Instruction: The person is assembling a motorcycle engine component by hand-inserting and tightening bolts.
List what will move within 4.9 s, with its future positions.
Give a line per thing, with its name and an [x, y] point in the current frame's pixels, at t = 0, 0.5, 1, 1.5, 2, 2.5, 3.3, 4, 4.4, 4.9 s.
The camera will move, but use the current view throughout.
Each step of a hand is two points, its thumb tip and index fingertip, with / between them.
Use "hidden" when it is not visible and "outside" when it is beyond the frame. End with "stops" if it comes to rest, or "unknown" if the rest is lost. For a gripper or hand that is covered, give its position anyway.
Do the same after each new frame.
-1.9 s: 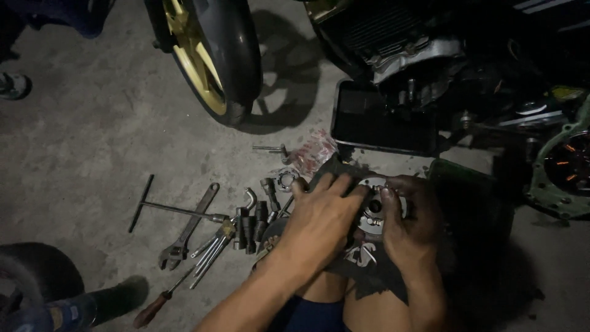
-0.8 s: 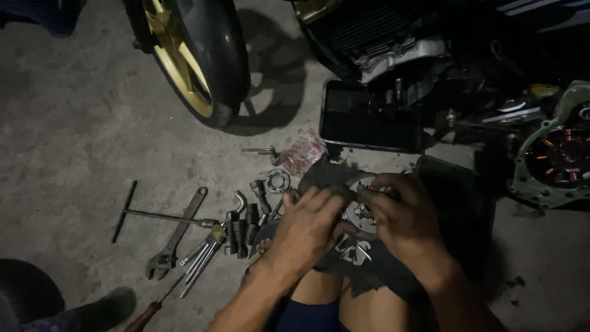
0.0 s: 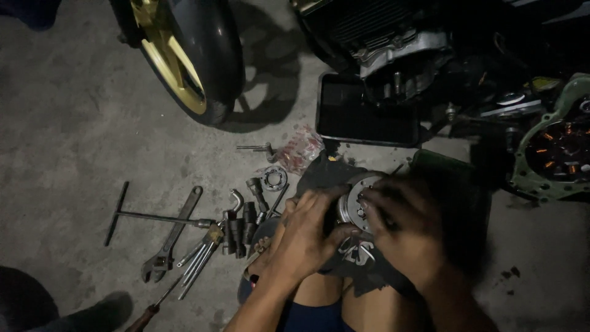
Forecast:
round metal clutch assembly: [367, 203] [367, 202] [368, 205] [367, 207] [372, 207] [382, 207] [372, 203] [376, 200] [376, 200] [374, 205]
left hand: [353, 233]/[345, 191] [355, 231]/[347, 192] [365, 242]/[351, 188] [366, 241]/[362, 201] [356, 233]/[363, 210] [357, 266]/[367, 264] [365, 232]/[366, 184] [347, 219]/[364, 192] [349, 216]/[362, 199] [348, 216]/[358, 199]
right hand: [367, 206]/[366, 194] [368, 201]/[369, 190] [369, 203]/[373, 192] [371, 208]/[380, 195] [378, 213]/[380, 200] [360, 273]/[364, 259] [374, 204]/[378, 191] [379, 199]/[380, 191] [378, 206]/[379, 192] [382, 212]/[382, 188]

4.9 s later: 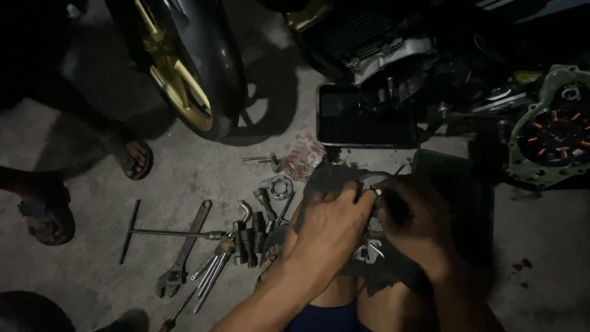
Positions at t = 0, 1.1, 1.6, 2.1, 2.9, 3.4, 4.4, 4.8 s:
small steel roller: [378, 192] [367, 187] [367, 187] [367, 190] hidden hidden hidden hidden
left hand: [349, 215]/[358, 198] [347, 228]/[357, 214] [350, 229]/[355, 216] [349, 228]/[359, 210] [368, 230]/[357, 181] [372, 227]/[370, 187] [363, 235]/[367, 192] [362, 235]/[363, 195]
right hand: [382, 210]/[381, 187] [378, 208]/[364, 192] [376, 205]/[366, 190] [377, 206]/[367, 192] [379, 194]/[371, 185] [379, 187]/[378, 178] [391, 220]/[385, 208] [387, 216]/[385, 196]

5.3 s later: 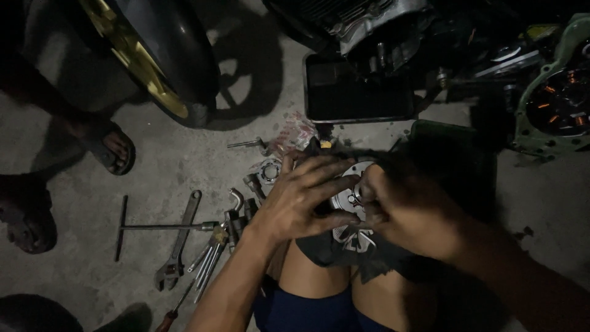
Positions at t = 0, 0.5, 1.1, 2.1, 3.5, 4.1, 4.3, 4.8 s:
left hand: [353, 225]/[352, 183] [352, 224]/[352, 182] [351, 195]/[348, 168] [356, 184]/[356, 181] [357, 184]/[357, 178] [359, 184]/[354, 184] stops
right hand: [375, 199]/[373, 182] [371, 211]/[372, 188] [382, 181]/[386, 160] [376, 181]/[387, 170] [369, 182]/[371, 166] [365, 183]/[358, 162] [367, 181]/[357, 163] [379, 188]/[374, 157]

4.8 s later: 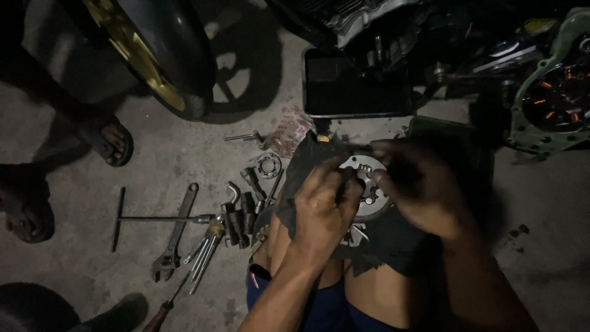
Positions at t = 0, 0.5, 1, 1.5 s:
right hand: [376, 182]/[372, 152] [370, 222]/[369, 193] [366, 216]/[357, 197] [366, 218]/[358, 200]

